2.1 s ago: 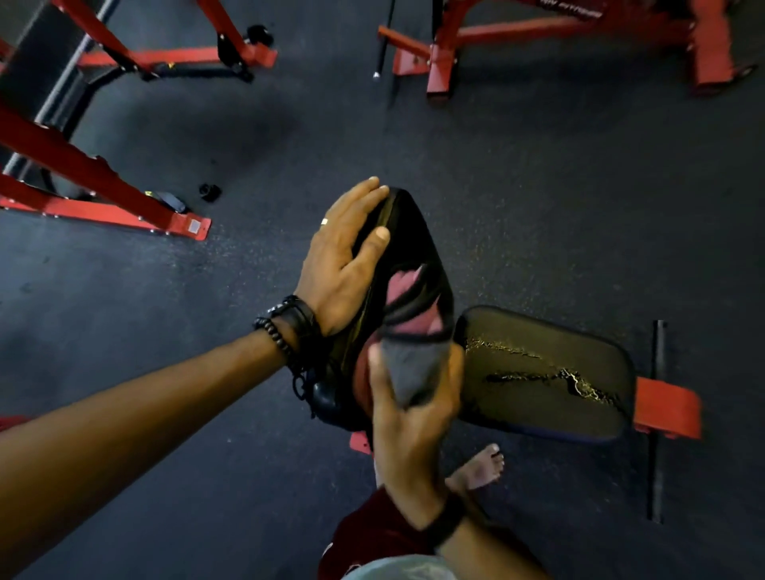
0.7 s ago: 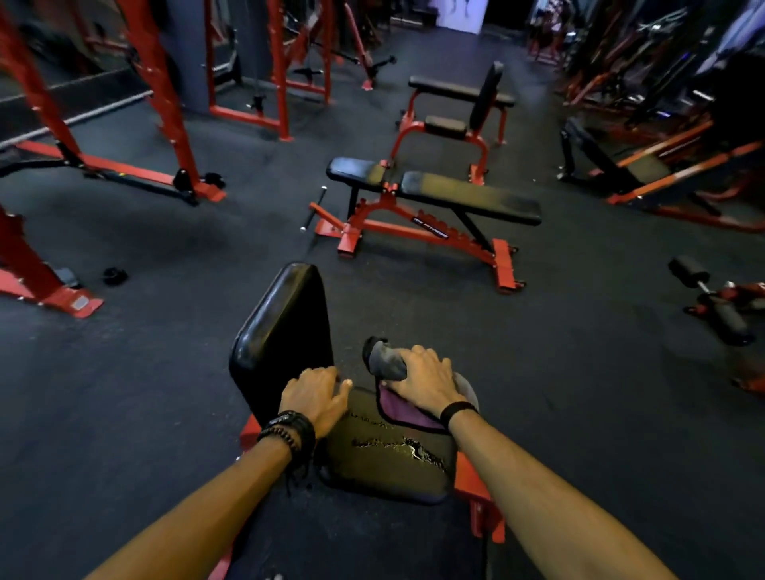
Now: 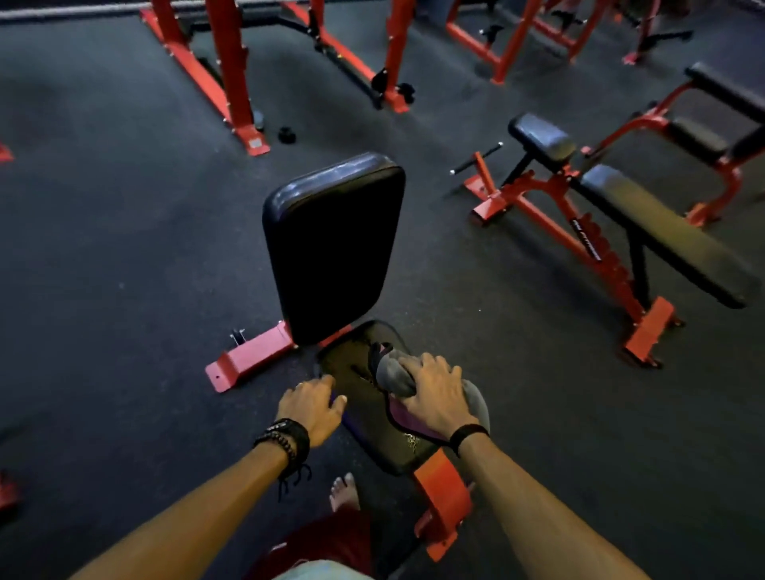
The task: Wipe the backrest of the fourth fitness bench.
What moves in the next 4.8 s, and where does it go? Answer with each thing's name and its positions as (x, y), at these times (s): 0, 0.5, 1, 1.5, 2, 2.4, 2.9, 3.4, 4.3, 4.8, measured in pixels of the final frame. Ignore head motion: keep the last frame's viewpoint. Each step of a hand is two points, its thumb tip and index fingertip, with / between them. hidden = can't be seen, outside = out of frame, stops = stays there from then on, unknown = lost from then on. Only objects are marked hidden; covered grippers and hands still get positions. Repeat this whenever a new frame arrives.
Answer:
gray and pink cleaning cloth: (414, 390) (425, 375) (410, 373) (427, 399) (422, 391) (419, 384) (417, 382) (394, 364) (374, 369) (336, 386)
left hand: (342, 390)/(333, 382) (372, 410)/(352, 398) (372, 387)/(346, 379) (371, 389)/(344, 382) (371, 390)/(344, 382) (370, 391)/(344, 383) (371, 390)/(344, 384) (369, 400)/(343, 383) (367, 402)/(342, 392) (323, 440)/(299, 442)
right hand: (399, 387)/(398, 358) (412, 381)/(405, 355) (391, 388)/(398, 355) (416, 417)/(416, 385) (414, 408)/(409, 377) (413, 400)/(410, 376) (413, 401)/(407, 376) (382, 390)/(367, 367) (373, 387)/(352, 376) (340, 414)/(320, 403)

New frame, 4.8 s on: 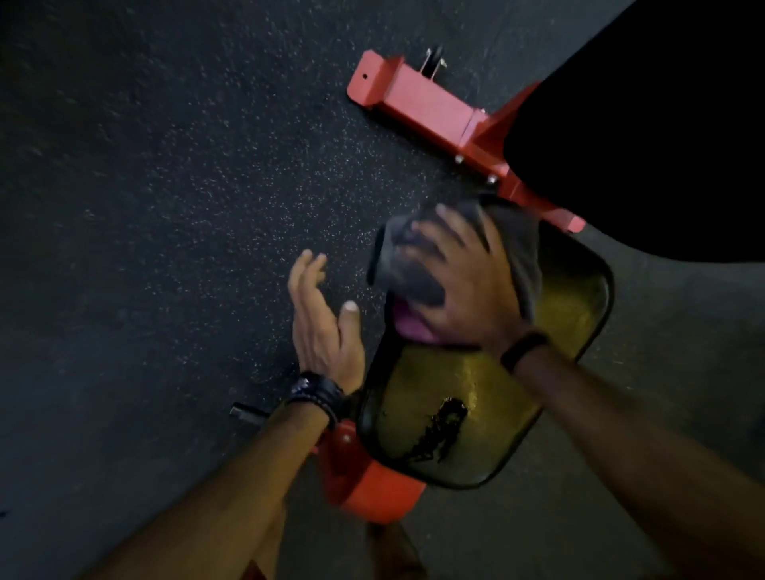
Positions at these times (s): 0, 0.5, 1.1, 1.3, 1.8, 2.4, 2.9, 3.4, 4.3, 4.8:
gray and pink cleaning cloth: (452, 265) (429, 265) (416, 327) (410, 453) (428, 458) (478, 445) (529, 428) (546, 407) (521, 465) (524, 448)
left hand: (346, 298)/(322, 253) (316, 270)/(305, 250) (324, 273)/(320, 255) (354, 282)/(350, 266) (377, 282)/(364, 263) (465, 312)/(463, 264) (507, 326)/(547, 289) (507, 327)/(546, 288) (503, 325)/(541, 285) (501, 324)/(541, 286)
right hand: (406, 300)/(407, 252) (385, 290)/(399, 263) (358, 353)/(360, 320) (399, 486)/(372, 453) (397, 493)/(401, 444) (437, 459)/(466, 411) (522, 412)/(569, 403) (553, 389)/(571, 376) (508, 455)/(544, 440) (520, 435)/(545, 421)

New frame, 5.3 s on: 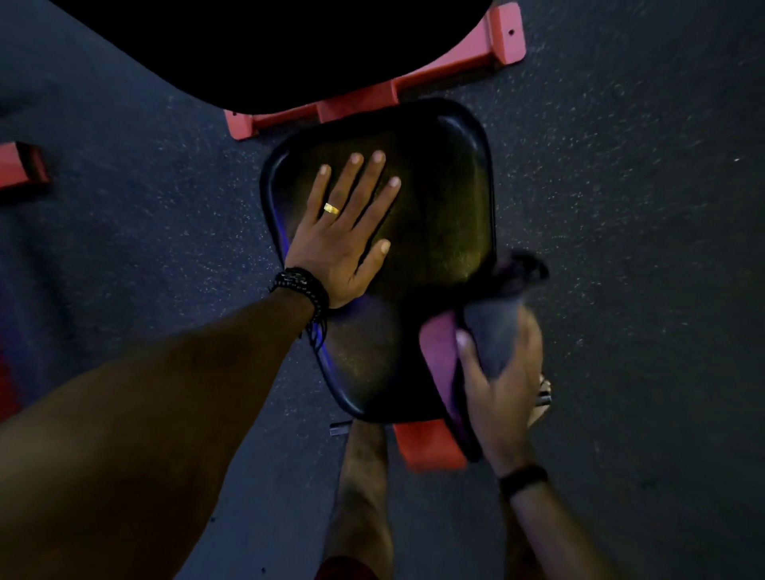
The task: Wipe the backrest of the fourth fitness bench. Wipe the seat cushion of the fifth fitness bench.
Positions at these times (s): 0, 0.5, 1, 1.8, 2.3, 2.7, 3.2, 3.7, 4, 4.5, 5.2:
gray and pink cleaning cloth: (480, 341) (485, 287) (477, 376) (348, 353) (107, 470) outside outside outside outside outside outside
left hand: (383, 236)/(386, 175) (383, 240)/(390, 174) (386, 241)/(391, 178) (218, 273)/(224, 258) (21, 464)/(56, 429) outside outside outside outside outside outside
right hand: (460, 331)/(509, 299) (473, 272)/(509, 263) (472, 337)/(523, 355) (330, 391)/(313, 336) (63, 471)/(98, 400) outside outside outside outside outside outside

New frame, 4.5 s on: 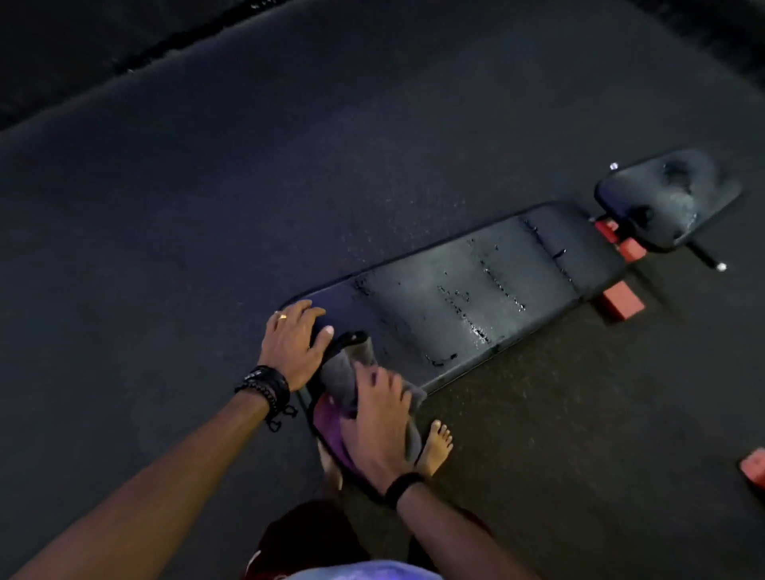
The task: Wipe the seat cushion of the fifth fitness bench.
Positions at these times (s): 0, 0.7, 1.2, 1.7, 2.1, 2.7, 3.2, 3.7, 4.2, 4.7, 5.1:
gray and pink cleaning cloth: (359, 401) (333, 400) (341, 407) (349, 389) (387, 281) (388, 310) (362, 267) (354, 261) (293, 281) (271, 318) (353, 335)
left hand: (329, 329)/(320, 315) (329, 317)/(329, 302) (326, 316)/(329, 301) (324, 317)/(328, 301) (321, 322)/(326, 307) (319, 321)/(323, 317) (319, 323)/(323, 317) (319, 320)/(321, 311) (284, 302)/(272, 292) (202, 379)/(208, 378) (205, 362)/(209, 356)
right hand: (340, 399)/(354, 364) (301, 417)/(330, 383) (334, 405)/(370, 395) (331, 399)/(366, 376) (370, 280)/(390, 265) (372, 318)/(385, 299) (350, 275)/(359, 266) (346, 255)/(359, 258) (272, 283)/(282, 274) (267, 331)/(261, 316) (345, 349)/(354, 318)

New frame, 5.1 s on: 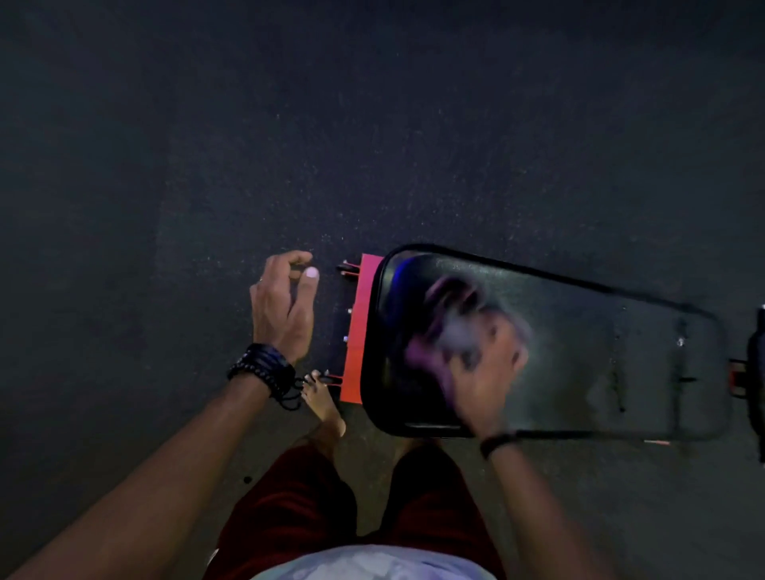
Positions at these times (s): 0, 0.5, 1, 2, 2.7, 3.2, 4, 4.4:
gray and pink cleaning cloth: (461, 335) (564, 331) (615, 376) (645, 414) (650, 298) (620, 284) (683, 348) (620, 383)
left hand: (309, 266)/(310, 256) (406, 266)/(399, 249) (528, 277)/(519, 253) (546, 291)/(525, 267) stops
right hand: (447, 347)/(471, 315) (546, 326)/(576, 322) (599, 357)/(624, 370) (635, 394)/(658, 418) (634, 282)/(641, 285) (596, 265)/(602, 276) (672, 334)/(682, 344) (602, 382)/(626, 380)

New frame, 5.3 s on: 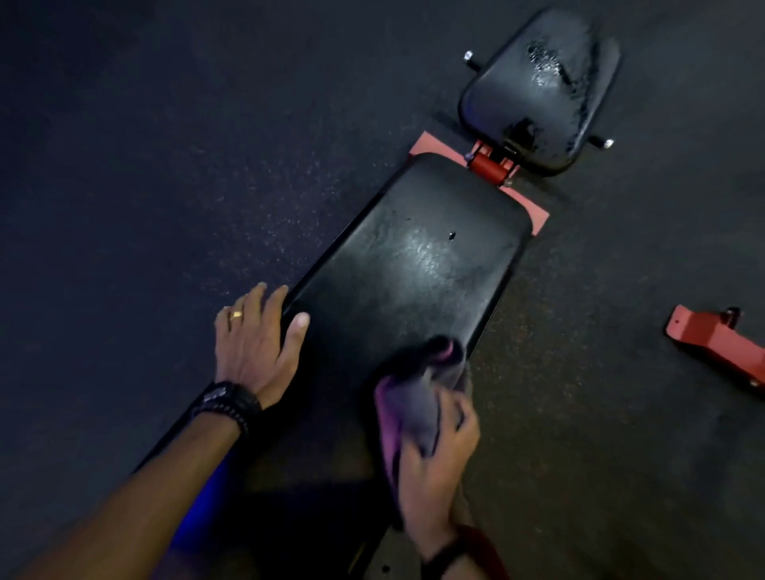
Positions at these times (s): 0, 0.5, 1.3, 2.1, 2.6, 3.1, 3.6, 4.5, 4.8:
gray and pink cleaning cloth: (422, 413) (491, 280) (472, 249) (395, 179) (367, 184) (378, 175) (473, 161) (502, 241) (517, 205)
left hand: (299, 311)/(280, 294) (361, 259)/(326, 239) (360, 256)/(325, 241) (360, 258)/(324, 246) stops
right hand: (407, 435)/(427, 389) (478, 289)/(506, 272) (455, 257)/(477, 234) (381, 188)/(387, 170) (336, 198)/(352, 182) (349, 191)/(365, 178) (462, 164)/(484, 171) (481, 243)/(516, 243) (505, 210)/(532, 205)

